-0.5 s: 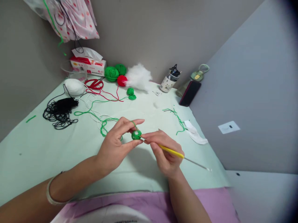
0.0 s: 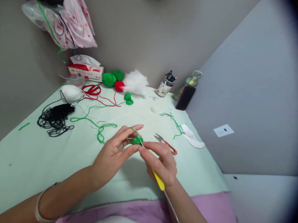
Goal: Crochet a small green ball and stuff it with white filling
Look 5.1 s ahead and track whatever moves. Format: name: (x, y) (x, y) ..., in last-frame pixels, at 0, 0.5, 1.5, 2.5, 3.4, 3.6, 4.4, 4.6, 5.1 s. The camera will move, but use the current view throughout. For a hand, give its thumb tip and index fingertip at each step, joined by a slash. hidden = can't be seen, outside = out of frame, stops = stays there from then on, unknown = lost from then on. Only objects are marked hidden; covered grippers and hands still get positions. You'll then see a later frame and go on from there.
yellow-handled crochet hook: (159, 181) (156, 182) (178, 159) (173, 138) (169, 139) (170, 140) (157, 180) (158, 183) (175, 156)
left hand: (141, 143)/(144, 127) (142, 142)/(144, 127) (140, 143)/(146, 128) (139, 135)/(149, 132) (143, 152)/(146, 131) (142, 153)/(146, 132) (142, 144)/(142, 123) (143, 147)/(143, 127) (140, 146)/(143, 124)
right hand: (146, 154)/(139, 150) (145, 151)/(137, 148) (155, 148)/(149, 144) (161, 139)/(155, 141) (155, 141)/(150, 142) (154, 142)/(148, 145) (147, 153)/(136, 151) (147, 153)/(139, 150) (154, 147)/(149, 145)

